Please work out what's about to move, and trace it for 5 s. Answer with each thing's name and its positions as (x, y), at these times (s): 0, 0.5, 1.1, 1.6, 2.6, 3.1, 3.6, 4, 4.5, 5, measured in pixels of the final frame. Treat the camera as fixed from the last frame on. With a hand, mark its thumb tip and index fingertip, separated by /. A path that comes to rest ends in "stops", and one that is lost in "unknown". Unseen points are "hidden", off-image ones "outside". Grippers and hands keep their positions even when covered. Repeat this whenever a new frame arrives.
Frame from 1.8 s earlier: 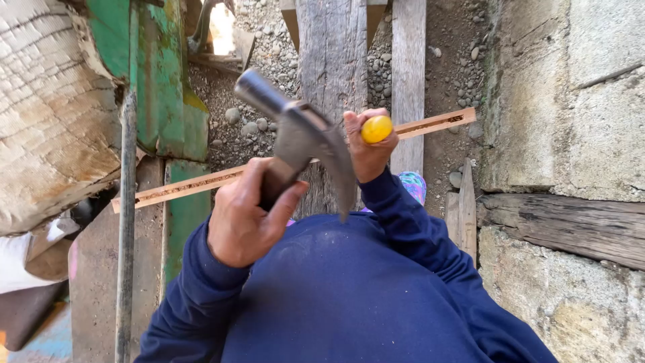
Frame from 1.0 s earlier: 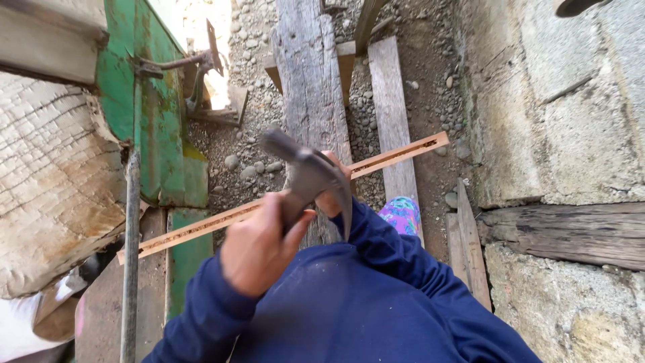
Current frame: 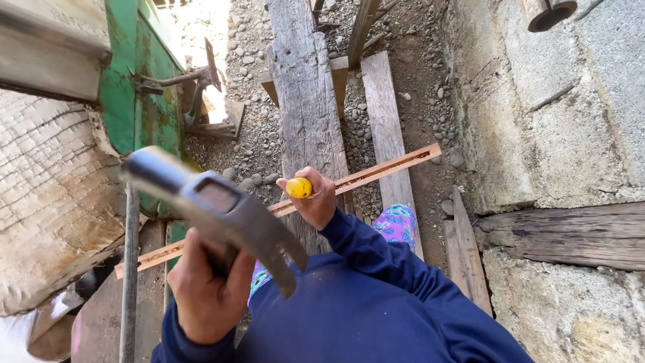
claw hammer: (220, 234) (224, 222) (201, 243) (249, 233) (256, 238) (225, 257) (238, 255) (222, 269) (241, 264) (241, 263)
yellow-handled chisel: (301, 190) (296, 191) (296, 193) (292, 197) (286, 207) (278, 212) (276, 216) (274, 208) (393, 142) (378, 147)
left hand: (248, 246)/(227, 235) (246, 239)/(228, 244) (238, 245)/(233, 246) (266, 246)/(250, 251) (272, 243)/(257, 250) (239, 259)/(236, 263) (253, 258)/(250, 266) (234, 270)/(237, 276) (254, 264)/(252, 276) (255, 263)/(253, 276)
right hand: (279, 183)/(297, 181) (275, 186)/(293, 182) (279, 190)/(294, 182) (277, 195)/(290, 184) (267, 208)/(276, 198) (275, 218)/(270, 204) (270, 224)/(264, 211) (265, 213)/(268, 201) (395, 123)/(391, 132) (367, 133)/(369, 140)

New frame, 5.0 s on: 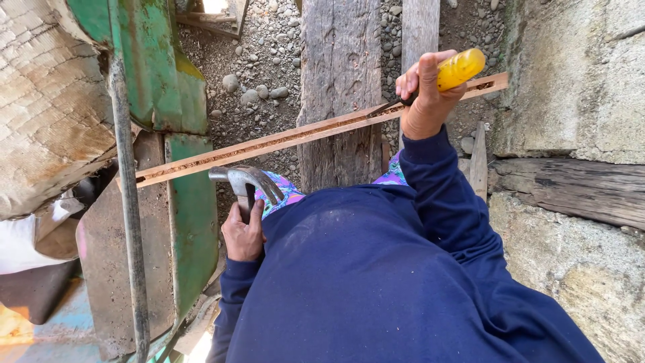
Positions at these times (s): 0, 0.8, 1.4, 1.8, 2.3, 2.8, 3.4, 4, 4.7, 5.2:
claw hammer: (245, 200) (174, 202) (260, 202) (276, 171) (304, 175) (292, 167) (281, 175) (258, 185) (220, 187) (256, 181)
yellow-handled chisel: (438, 81) (347, 132) (340, 133) (336, 132) (333, 132) (331, 132) (326, 132) (321, 134) (308, 136) (300, 137)
left hand: (260, 201)/(257, 214) (208, 215)/(208, 196) (299, 203)/(293, 183) (290, 190)/(276, 178) (318, 198)/(302, 181) (305, 180)/(287, 176) (301, 187)/(280, 189) (277, 196)/(263, 201) (237, 188)/(237, 199) (280, 189)/(272, 192)
right hand: (430, 58)/(427, 69) (318, 122)/(342, 116) (310, 127)/(338, 120) (306, 133)/(330, 119) (307, 136)/(327, 119) (301, 137)/(324, 118) (299, 136)/(321, 120) (300, 127)/(320, 119) (299, 131)/(307, 122) (289, 134)/(300, 124)

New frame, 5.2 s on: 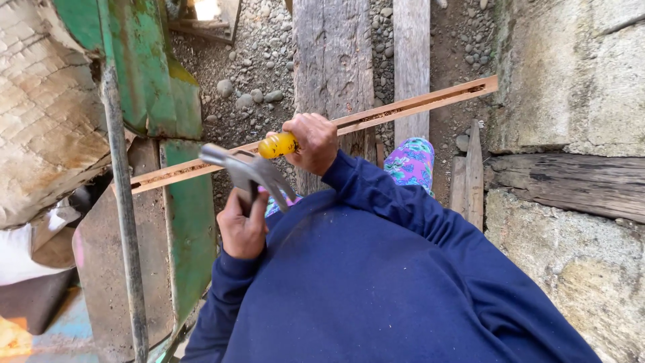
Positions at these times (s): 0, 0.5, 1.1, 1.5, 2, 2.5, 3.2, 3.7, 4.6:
claw hammer: (245, 189) (203, 194) (211, 190) (212, 190) (206, 206) (217, 231) (204, 185) stops
yellow-handled chisel: (287, 143) (271, 156) (274, 143) (274, 158) (270, 155) (282, 149) (422, 79) (401, 88) (376, 85)
grooved wooden strip: (312, 134) (312, 134) (312, 134) (312, 134) (298, 132) (289, 135) (278, 153) stops
left hand: (269, 196)/(262, 199) (216, 190)/(218, 198) (226, 186)/(215, 201) (226, 186)/(212, 200) (218, 201)/(206, 214) (229, 228)/(225, 234) (216, 182)/(205, 198) stops
right hand: (276, 141)/(286, 131) (268, 166)/(260, 146) (271, 156)/(274, 143) (271, 165)/(265, 152) (269, 162)/(257, 144) (269, 151)/(264, 143) (413, 58)/(415, 59) (379, 76)/(383, 78) (347, 75)/(355, 77)

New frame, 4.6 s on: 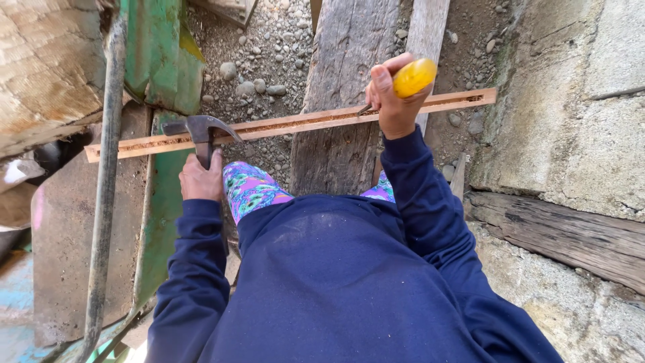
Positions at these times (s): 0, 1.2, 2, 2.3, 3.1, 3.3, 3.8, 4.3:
claw hammer: (204, 149) (358, 133) (344, 103) (352, 117) (324, 120) (306, 93) (317, 104) (300, 122)
yellow-handled chisel: (405, 85) (351, 102) (347, 103) (346, 105) (343, 112) (337, 109) (333, 108) (327, 113)
left hand: (218, 151)/(205, 162) (363, 153)/(326, 107) (357, 138)/(319, 120) (353, 146)/(319, 127) (338, 154)/(302, 141) (336, 131)/(295, 121) (341, 149)/(300, 131) (318, 155)/(285, 143)
right hand: (380, 68)/(386, 73) (341, 110)/(340, 97) (324, 110)/(331, 94) (325, 99)/(332, 90) (320, 105)/(324, 83) (312, 102)/(320, 84) (311, 107)/(317, 90) (312, 107)/(315, 97)

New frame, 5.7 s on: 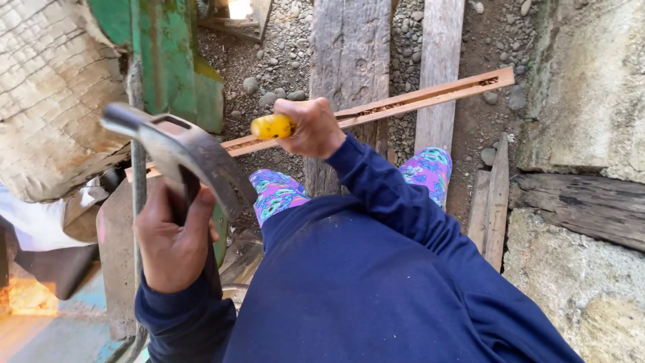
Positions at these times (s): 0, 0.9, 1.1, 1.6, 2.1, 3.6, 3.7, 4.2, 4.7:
claw hammer: (179, 182) (238, 161) (236, 167) (245, 174) (209, 183) (211, 180) (210, 179) (212, 168) (323, 141)
yellow-handled chisel: (285, 125) (291, 126) (285, 130) (283, 142) (285, 154) (435, 100) (433, 98) (392, 98) (368, 106)
left hand: (209, 190)/(203, 194) (264, 172)/(256, 166) (255, 180)/(253, 182) (264, 178)/(256, 181) (221, 181)/(221, 191) (224, 178)/(212, 190) (223, 178)/(212, 190) (226, 170)/(224, 186) (326, 165)/(298, 155)
right hand: (271, 131)/(281, 120) (276, 134)/(288, 121) (274, 137)/(285, 124) (273, 148)/(280, 136) (281, 157)/(281, 148) (412, 85)/(419, 88) (408, 84)/(416, 88) (361, 91)/(369, 93) (319, 117)/(326, 99)

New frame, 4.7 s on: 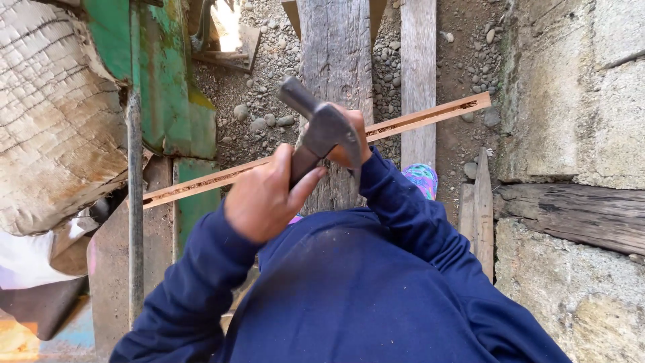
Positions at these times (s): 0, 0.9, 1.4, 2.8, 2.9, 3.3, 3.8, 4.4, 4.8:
claw hammer: (310, 151) (195, 197) (177, 211) (229, 179) (256, 177) (208, 188) stops
yellow-handled chisel: (352, 119) (315, 134) (309, 137) (296, 144) (299, 145) (274, 163) (292, 162) (422, 97) (433, 104)
left hand: (314, 173)/(288, 166) (236, 192)/(240, 192) (219, 211)/(226, 209) (253, 200)/(244, 191) (275, 190)/(268, 189) (223, 193)/(219, 200) (228, 194)/(218, 199) (225, 197)/(213, 202) (224, 196)/(212, 202)
right hand: (307, 131)/(312, 115) (297, 134)/(310, 124) (295, 140)/(308, 132) (280, 147)/(297, 136) (277, 152)/(295, 143) (269, 167)/(272, 155) (285, 167)/(285, 155) (392, 84)/(396, 93) (409, 89)/(417, 93)

